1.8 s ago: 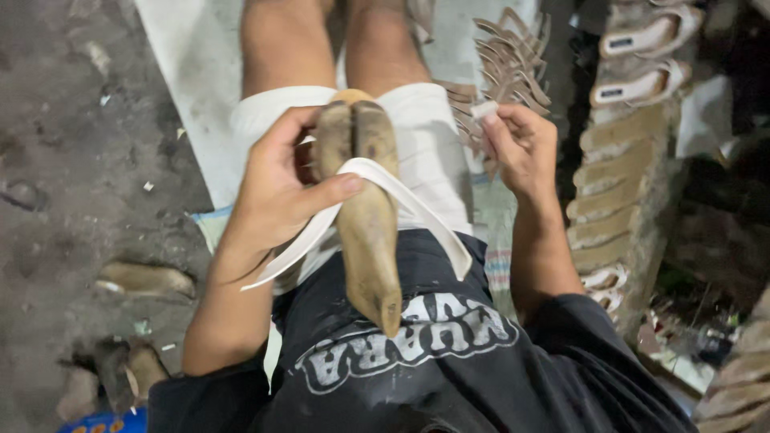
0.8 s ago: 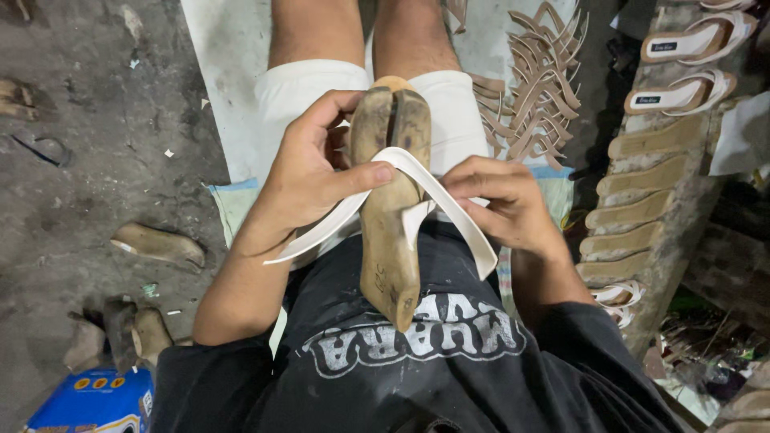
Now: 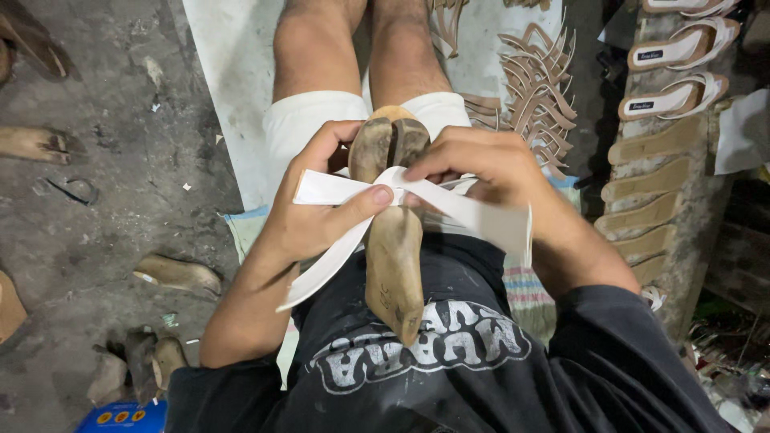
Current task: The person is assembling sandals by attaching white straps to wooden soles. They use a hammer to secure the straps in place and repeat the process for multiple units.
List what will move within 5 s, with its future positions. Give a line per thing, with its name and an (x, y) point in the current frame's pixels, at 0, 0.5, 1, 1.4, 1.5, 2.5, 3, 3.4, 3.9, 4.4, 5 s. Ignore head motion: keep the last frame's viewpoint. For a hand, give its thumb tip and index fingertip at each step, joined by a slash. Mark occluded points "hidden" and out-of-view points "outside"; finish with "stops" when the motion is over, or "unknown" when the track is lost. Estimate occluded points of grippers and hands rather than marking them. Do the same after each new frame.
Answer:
wooden shoe last with tan sole: (393, 226) (396, 223) (399, 225) (406, 231) (409, 233) (415, 246) (401, 234) (392, 233) (383, 246) (386, 248) (388, 231)
long white strap: (395, 177) (397, 170) (400, 175) (410, 182) (417, 182) (435, 181) (414, 166) (380, 178) (349, 219) (352, 218) (369, 182)
short white strap: (385, 195) (388, 189) (391, 192) (402, 199) (408, 199) (421, 197) (411, 182) (380, 193) (382, 220) (385, 217) (381, 195)
left hand: (390, 201)/(382, 135) (371, 180)/(381, 129) (372, 178)/(381, 131) (379, 185)/(371, 145) (379, 186)/(364, 158) (369, 169)/(366, 154) (368, 192)/(360, 156) (378, 211)/(381, 152) (380, 236)/(369, 176) (386, 234)/(378, 178) (400, 214)/(388, 145)
right hand: (422, 204)/(423, 178) (435, 183)/(442, 178) (434, 186)/(447, 181) (446, 189)/(462, 183) (452, 187)/(468, 182) (462, 176)/(483, 173) (445, 171)/(464, 167) (426, 188)/(441, 182) (427, 191)/(421, 180) (422, 181)/(426, 163) (425, 188)/(406, 163)

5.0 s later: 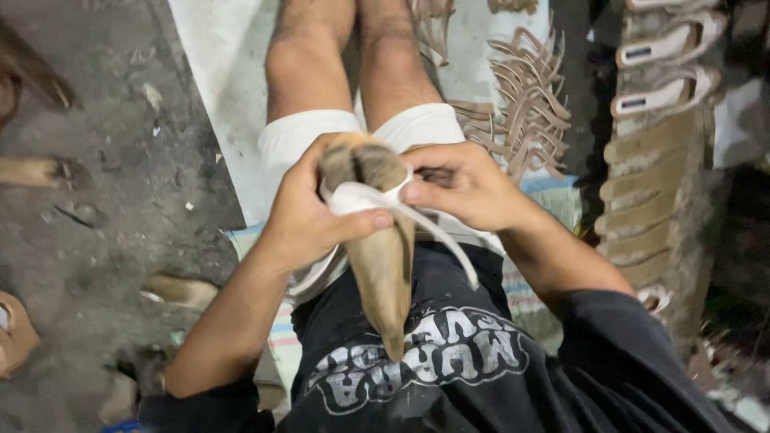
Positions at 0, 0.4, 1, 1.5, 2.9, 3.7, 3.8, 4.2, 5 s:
wooden shoe last with tan sole: (375, 241) (394, 228) (381, 237) (378, 223) (313, 264) (313, 265) (313, 267) (312, 269) (311, 285)
long white strap: (354, 192) (395, 169) (378, 187) (382, 171) (275, 247) (269, 239) (269, 240) (273, 248) (285, 270)
short white strap: (367, 204) (387, 185) (375, 203) (369, 189) (297, 220) (295, 213) (296, 215) (285, 223) (280, 246)
left hand: (386, 224)/(372, 155) (379, 215)/(349, 184) (373, 151)/(391, 148) (351, 192)/(334, 177) (278, 267)/(324, 219) (325, 242)/(357, 238) (311, 236)/(348, 234) (258, 249)/(301, 219) (252, 280)/(306, 244)
right hand: (410, 196)/(391, 171) (440, 188)/(436, 186) (418, 205)/(420, 203) (423, 210)/(426, 212) (373, 234)/(373, 242) (373, 231)/(370, 238) (374, 231)/(371, 238) (368, 236)/(368, 244) (364, 245)/(363, 251)

